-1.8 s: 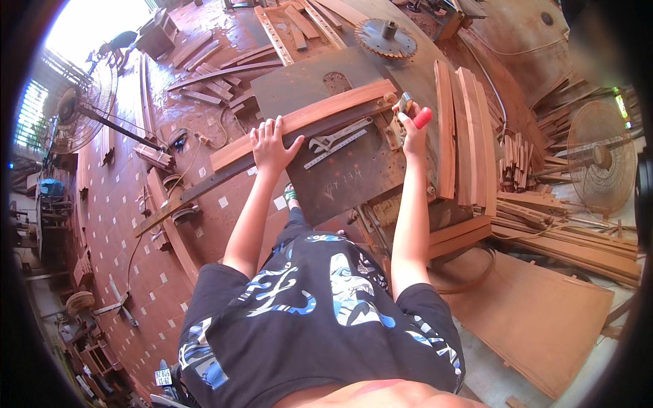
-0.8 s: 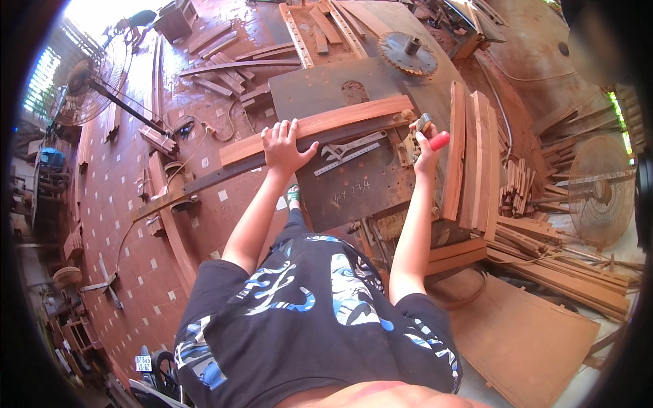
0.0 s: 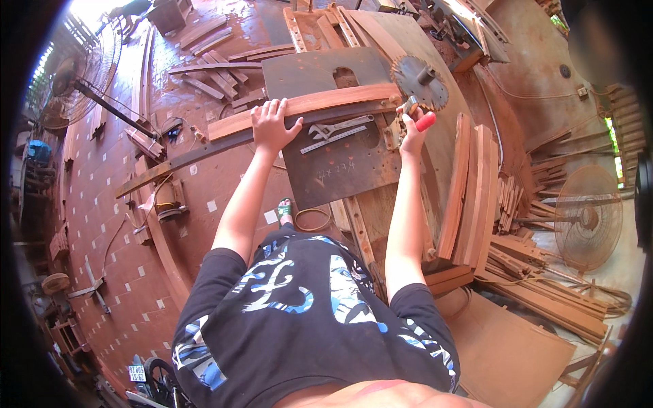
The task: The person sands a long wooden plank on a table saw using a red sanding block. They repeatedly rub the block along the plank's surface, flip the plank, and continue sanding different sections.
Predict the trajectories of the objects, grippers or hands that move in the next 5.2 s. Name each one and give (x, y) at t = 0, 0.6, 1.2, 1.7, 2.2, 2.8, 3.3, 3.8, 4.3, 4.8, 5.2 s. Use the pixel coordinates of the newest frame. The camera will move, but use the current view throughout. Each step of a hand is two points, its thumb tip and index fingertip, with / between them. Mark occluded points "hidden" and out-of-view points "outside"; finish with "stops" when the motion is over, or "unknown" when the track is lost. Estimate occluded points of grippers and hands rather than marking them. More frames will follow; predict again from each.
long reddish wooden plank: (303, 104) (295, 77) (290, 57) (291, 56) (294, 67) (308, 109) (320, 150) (321, 161) (321, 163) (316, 146) (306, 111)
metal sliding saw table with fence and red-handled clamp: (331, 126) (321, 95) (314, 74) (316, 72) (320, 86) (337, 134) (346, 180) (350, 191) (352, 189) (346, 171) (336, 134)
left hand: (300, 119)/(284, 100) (291, 88)/(280, 73) (285, 68)/(276, 55) (289, 69)/(277, 54) (292, 84)/(279, 65) (303, 130)/(288, 107) (312, 174)/(297, 149) (315, 183)/(299, 158) (315, 186)/(299, 160) (310, 167)/(295, 143) (302, 132)/(287, 109)
right hand: (403, 114)/(405, 107) (393, 82)/(392, 75) (382, 59)/(381, 54) (382, 58)/(380, 52) (386, 69)/(385, 64) (407, 122)/(408, 114) (422, 169)/(425, 157) (426, 178)/(429, 167) (428, 182)/(429, 173) (423, 164)/(423, 154) (408, 124)/(408, 114)

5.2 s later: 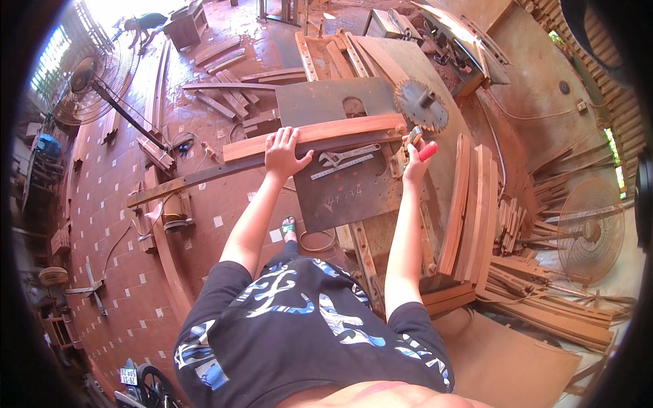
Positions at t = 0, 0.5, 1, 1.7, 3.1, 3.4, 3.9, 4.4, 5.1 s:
long reddish wooden plank: (314, 132) (306, 105) (301, 88) (300, 80) (312, 120) (318, 148) (326, 174) (325, 175) (324, 168)
metal sliding saw table with fence and red-handled clamp: (342, 154) (332, 123) (324, 107) (322, 96) (338, 144) (344, 174) (354, 202) (354, 203) (351, 193)
left hand: (309, 151)/(296, 129) (305, 123)/(293, 103) (299, 104)/(288, 86) (301, 95)/(288, 77) (310, 144)/(299, 116) (315, 171)/(302, 143) (323, 198)/(309, 169) (323, 198)/(308, 168) (319, 194)/(304, 164)
right hand: (409, 144)/(409, 135) (399, 112)/(398, 104) (388, 93)/(387, 86) (387, 84)/(385, 77) (403, 130)/(404, 121) (414, 161)/(416, 151) (426, 191)/(427, 180) (427, 190)/(427, 180) (424, 187)/(428, 174)

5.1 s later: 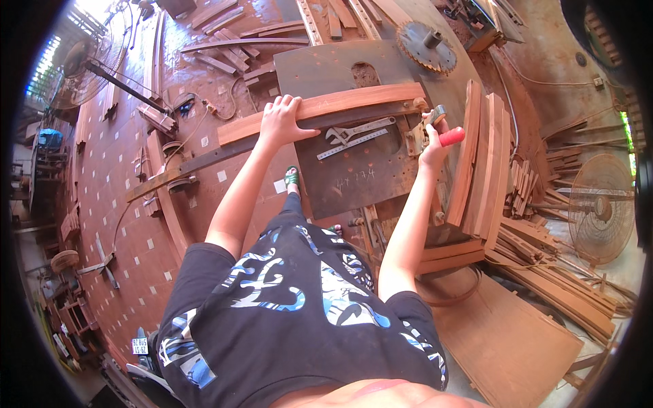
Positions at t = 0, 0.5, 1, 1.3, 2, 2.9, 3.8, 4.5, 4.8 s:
long reddish wooden plank: (320, 105) (309, 68) (301, 48) (299, 38) (295, 26) (299, 37) (315, 81) (321, 116) (321, 115)
metal sliding saw table with fence and red-handled clamp: (350, 130) (339, 87) (329, 63) (326, 52) (320, 41) (323, 53) (344, 103) (355, 136) (355, 135)
left hand: (316, 132)/(299, 103) (309, 90)/(292, 65) (302, 67)/(288, 44) (300, 57)/(286, 36) (294, 43)/(283, 27) (299, 56)/(284, 36) (310, 107)/(293, 78) (324, 141)/(304, 109) (323, 141)/(302, 108)
right hand: (429, 125)/(433, 112) (413, 82)/(416, 71) (403, 55)/(405, 44) (397, 42)/(397, 34) (390, 31)/(389, 24) (393, 40)/(396, 31) (417, 96)/(420, 84) (432, 133)/(440, 118) (432, 132)/(438, 118)

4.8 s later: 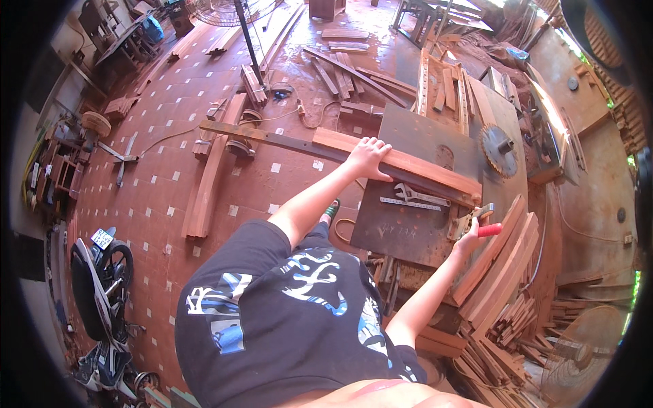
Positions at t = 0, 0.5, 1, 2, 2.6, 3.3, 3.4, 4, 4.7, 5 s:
long reddish wooden plank: (400, 160) (398, 164) (404, 142) (416, 86) (412, 84) (412, 96) (412, 99) (406, 127) (401, 157) (401, 160)
metal sliding saw table with fence and red-handled clamp: (416, 190) (416, 192) (419, 167) (428, 106) (425, 104) (424, 119) (424, 123) (418, 156) (416, 188) (416, 190)
left hand: (389, 181)/(389, 147) (389, 184)/(387, 151) (396, 161)/(393, 131) (405, 98)/(401, 78) (406, 96)/(402, 76) (403, 109)/(399, 86) (402, 113)/(398, 89) (393, 143)/(391, 114) (384, 174)/(385, 141) (382, 177)/(385, 144)
right hand: (476, 217)/(485, 209) (475, 226)/(483, 216) (481, 197)/(487, 188) (482, 110)/(482, 109) (479, 111)/(478, 113) (480, 123)/(481, 131) (480, 129)/(481, 131) (480, 168)/(482, 165) (476, 210)/(480, 204) (476, 215)/(480, 209)

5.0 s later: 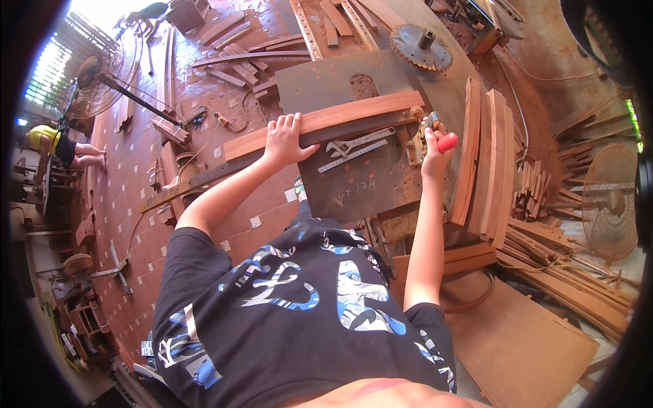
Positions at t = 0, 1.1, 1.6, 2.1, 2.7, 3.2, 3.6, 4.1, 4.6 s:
long reddish wooden plank: (322, 118) (310, 83) (289, 50) (292, 39) (291, 39) (296, 45) (295, 56) (299, 65) (300, 66)
metal sliding saw table with fence and red-handled clamp: (352, 140) (336, 98) (321, 73) (321, 57) (324, 55) (325, 66) (329, 77) (331, 83) (331, 82)
left hand: (315, 147)/(297, 114) (303, 107)/(288, 80) (291, 67)/(278, 48) (286, 55)/(274, 37) (289, 55)/(275, 38) (289, 62)/(275, 44) (292, 74)/(277, 54) (295, 87)/(278, 65) (302, 89)/(282, 66)
right hand: (427, 130)/(429, 120) (409, 83)/(409, 74) (378, 104)/(399, 94) (404, 157)/(416, 142) (404, 153)/(423, 139) (453, 213)/(457, 216) (437, 209)/(439, 220) (436, 148)/(439, 154) (425, 97)/(431, 98)

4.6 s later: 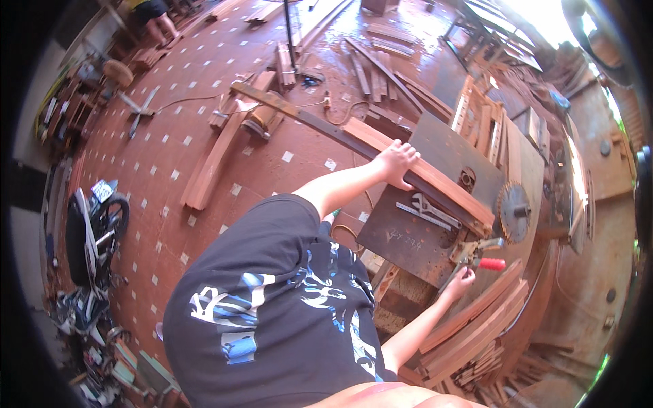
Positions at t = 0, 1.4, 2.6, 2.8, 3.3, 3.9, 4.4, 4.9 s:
long reddish wooden plank: (424, 170) (420, 172) (423, 170) (429, 168) (437, 168) (434, 166) (438, 169) (431, 178)
metal sliding saw table with fence and red-handled clamp: (430, 205) (434, 206) (430, 202) (434, 202) (441, 200) (439, 195) (441, 197) (437, 209)
left hand: (408, 188)/(415, 154) (405, 195)/(412, 160) (408, 188)/(416, 155) (413, 184)/(420, 152) (421, 181)/(430, 152) (428, 181)/(430, 153) (430, 180)/(433, 153) (424, 194)/(429, 166)
right hand: (466, 267)/(469, 269) (513, 258)/(509, 246) (495, 252)/(489, 253) (494, 248)/(488, 253) (491, 243)/(486, 247) (488, 244)/(486, 242) (491, 243)/(491, 239) (476, 254)/(479, 245)

